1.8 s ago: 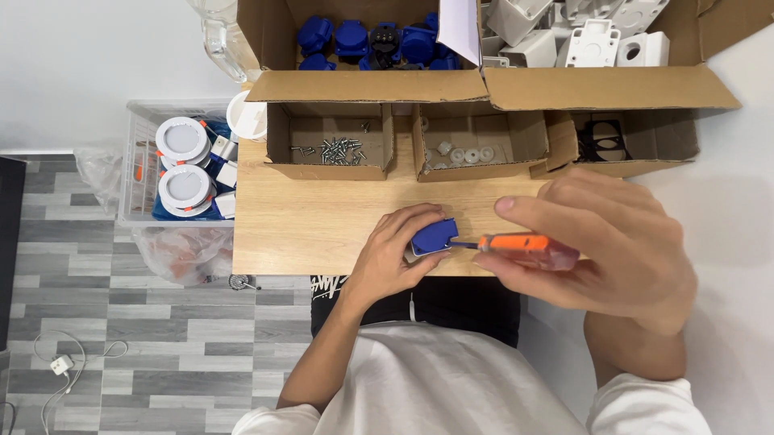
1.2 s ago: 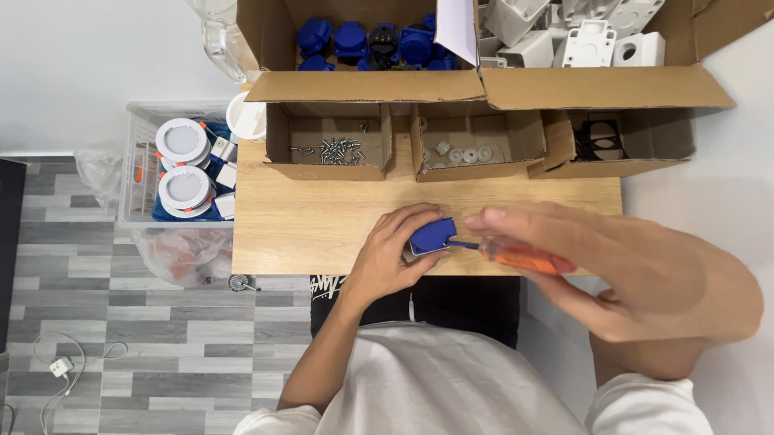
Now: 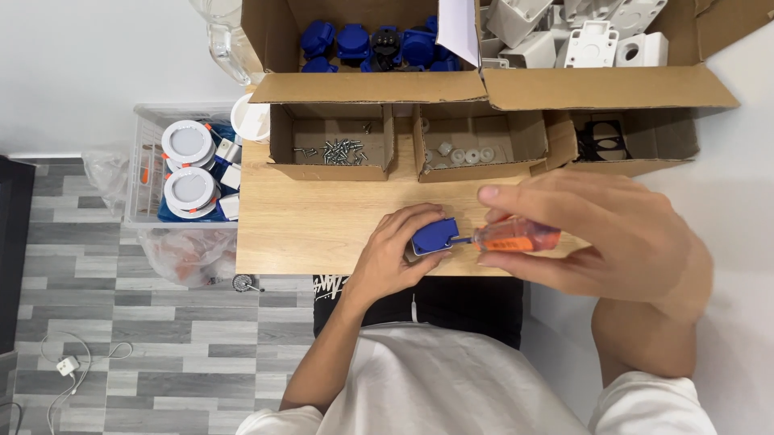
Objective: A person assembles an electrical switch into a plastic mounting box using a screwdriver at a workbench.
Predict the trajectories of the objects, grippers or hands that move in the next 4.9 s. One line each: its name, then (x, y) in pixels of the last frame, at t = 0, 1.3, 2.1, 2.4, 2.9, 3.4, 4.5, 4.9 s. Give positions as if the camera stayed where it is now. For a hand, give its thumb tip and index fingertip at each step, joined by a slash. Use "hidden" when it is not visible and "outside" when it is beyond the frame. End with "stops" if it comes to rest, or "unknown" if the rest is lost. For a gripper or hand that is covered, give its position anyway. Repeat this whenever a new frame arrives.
orange-handled screwdriver: (508, 237) (498, 234) (498, 249) (492, 252) (507, 265) (508, 316) (418, 135) (494, 178)
right hand: (488, 259)/(493, 199) (457, 254)/(487, 202) (535, 245)/(489, 244) (496, 273)/(487, 240) (517, 300)/(509, 259) (517, 342)/(517, 316) (417, 147)/(435, 128) (514, 194)/(566, 180)

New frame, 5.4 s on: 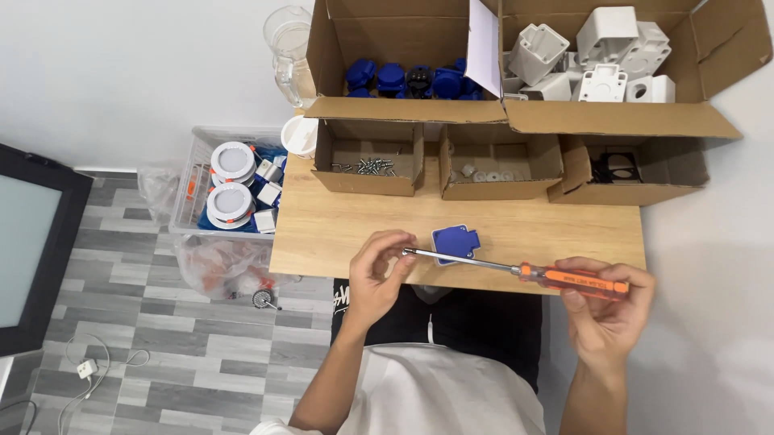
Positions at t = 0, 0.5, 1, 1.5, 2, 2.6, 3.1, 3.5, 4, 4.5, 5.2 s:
orange-handled screwdriver: (530, 273) (528, 301) (515, 318) (520, 318) (491, 322) (419, 320) (399, 235) (428, 238) (420, 227) hidden hidden
small metal screw: (404, 250) (407, 278) (409, 305) hidden hidden hidden (444, 271) (448, 267) (444, 274) stops
left hand: (413, 257)/(409, 238) (408, 279)/(411, 272) (406, 306)/(411, 300) (437, 340)/(449, 326) (455, 343)/(450, 289) (435, 334)/(427, 288) (425, 246)/(385, 197) (452, 248)/(445, 208) (471, 241)/(409, 216) (402, 234)/(445, 252) (483, 228)/(433, 214)
right hand: (571, 290)/(606, 278) (565, 321)/(603, 311) (551, 336)/(568, 327) (545, 322)/(561, 295) (492, 330)/(509, 289) (456, 302)/(475, 241) (450, 268)/(455, 221) (451, 268)/(456, 222) (453, 265)/(460, 220) (452, 264)/(461, 229) (452, 268)/(460, 222)

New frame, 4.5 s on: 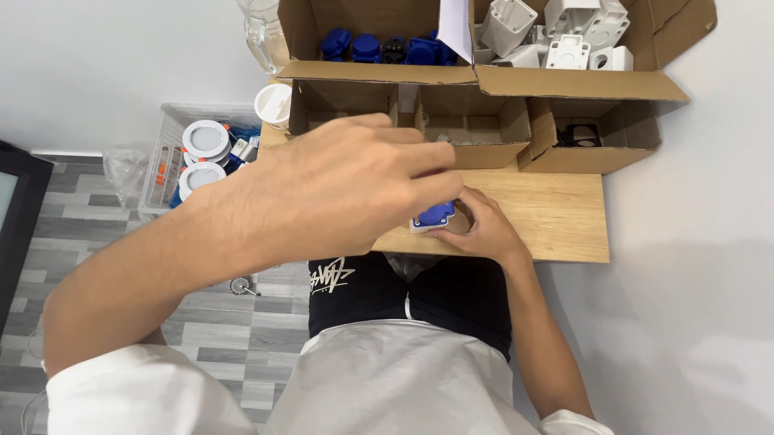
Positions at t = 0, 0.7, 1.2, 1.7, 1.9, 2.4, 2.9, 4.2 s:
left hand: (378, 184)/(420, 199) (457, 181)/(408, 166) (404, 185)/(437, 206) (458, 184)/(432, 168) (408, 173)/(439, 185) (460, 228)/(469, 156) (404, 176)/(443, 190) (459, 238)/(463, 183)

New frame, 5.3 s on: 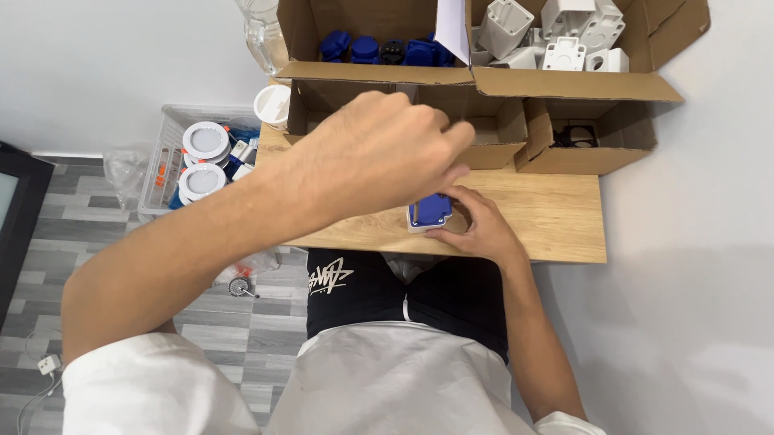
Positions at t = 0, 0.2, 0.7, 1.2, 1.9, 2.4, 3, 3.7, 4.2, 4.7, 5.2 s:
orange-handled screwdriver: hidden hidden hidden hidden (446, 180) (445, 168) (419, 169) (263, 116) (324, 94) (341, 88) (281, 128)
small metal screw: (415, 222) (415, 222) (414, 222) (413, 226) (421, 228) (426, 209) (415, 215) (408, 219) (409, 215) (411, 215) (412, 210)
left hand: (466, 170)/(431, 147) (425, 182)/(434, 183) (465, 202)/(446, 135) (422, 190)/(427, 190) (450, 224)/(448, 182) (451, 197)/(469, 168) (423, 191)/(422, 138) (301, 127)/(172, 98) (352, 98)/(304, 68) (361, 97)/(324, 59) (307, 127)/(173, 110)

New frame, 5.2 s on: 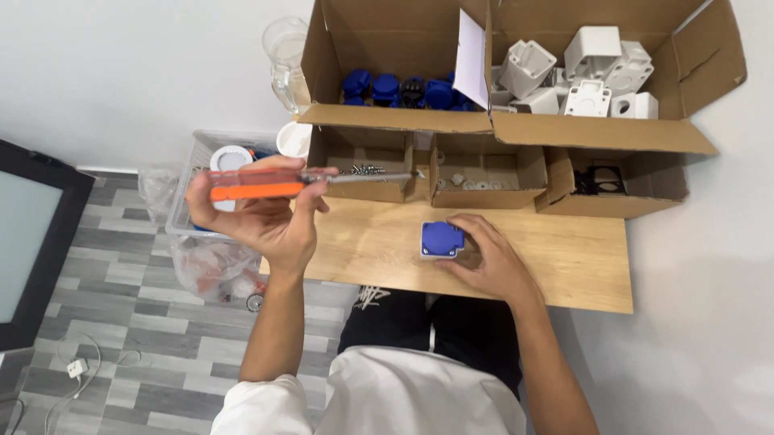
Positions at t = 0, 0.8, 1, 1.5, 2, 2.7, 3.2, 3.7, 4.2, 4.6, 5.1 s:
orange-handled screwdriver: (296, 182) (377, 236) (374, 237) (374, 238) (373, 235) (374, 239) (334, 239) (309, 209) (363, 223) (393, 234) (398, 227)
small metal screw: (426, 250) (425, 251) (425, 251) (425, 251) (425, 251) (425, 251) (425, 251) (435, 259) (445, 266) (445, 265) hidden
small metal screw: (420, 174) (469, 238) (469, 237) (470, 242) (473, 238) (468, 243) (440, 242) (399, 241) (403, 258) (405, 263) (406, 263)
left hand: (322, 178)/(195, 173) (383, 240)/(297, 221) (382, 239)/(297, 221) (381, 242)/(296, 223) (378, 238)/(291, 220) (383, 242)/(297, 223) (357, 236)/(231, 232) (330, 218)/(250, 171) (384, 236)/(352, 188) (410, 247)/(400, 203) (442, 280)/(424, 183)
right hand: (440, 265)/(449, 220) (472, 239)/(469, 233) (473, 238)/(469, 229) (474, 239)/(471, 228) (477, 240)/(472, 231) (469, 241)/(467, 236) (448, 260)/(479, 214) (429, 270)/(432, 232) (438, 270)/(430, 234) (437, 269)/(430, 233) (443, 272)/(431, 234)

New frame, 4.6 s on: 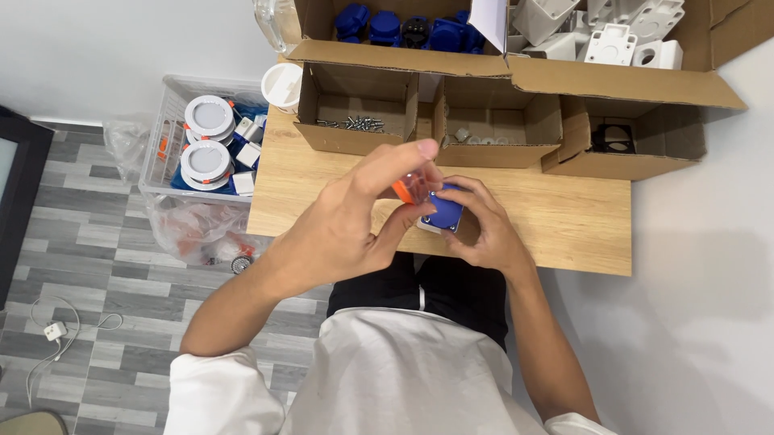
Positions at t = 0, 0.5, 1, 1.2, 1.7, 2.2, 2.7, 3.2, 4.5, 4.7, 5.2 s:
orange-handled screwdriver: (414, 187) (420, 180) hidden hidden hidden hidden hidden hidden hidden (477, 167) hidden
blue socket on white mounting box: (443, 210) (445, 208) (443, 210) (442, 216) (443, 213) (444, 219) (440, 227) (442, 213) hidden hidden (447, 220)
left hand: (429, 203)/(429, 149) (466, 240)/(454, 127) (416, 180)/(414, 167) (409, 182)/(440, 202) (463, 249)/(470, 195) (430, 190)/(440, 180) (425, 205)/(431, 245) (451, 162)/(442, 156) (445, 197)/(456, 213) (450, 229)/(476, 204) (425, 193)/(451, 191)
right hand: (443, 232)/(438, 193) (449, 235)/(438, 193) (442, 232)/(439, 192) (445, 230)/(445, 195) (442, 231)/(440, 193) (442, 229)/(441, 206) (443, 228)/(456, 228) (442, 230)/(442, 195) (445, 232)/(445, 198) (447, 233)/(444, 202) (444, 231)/(446, 195)

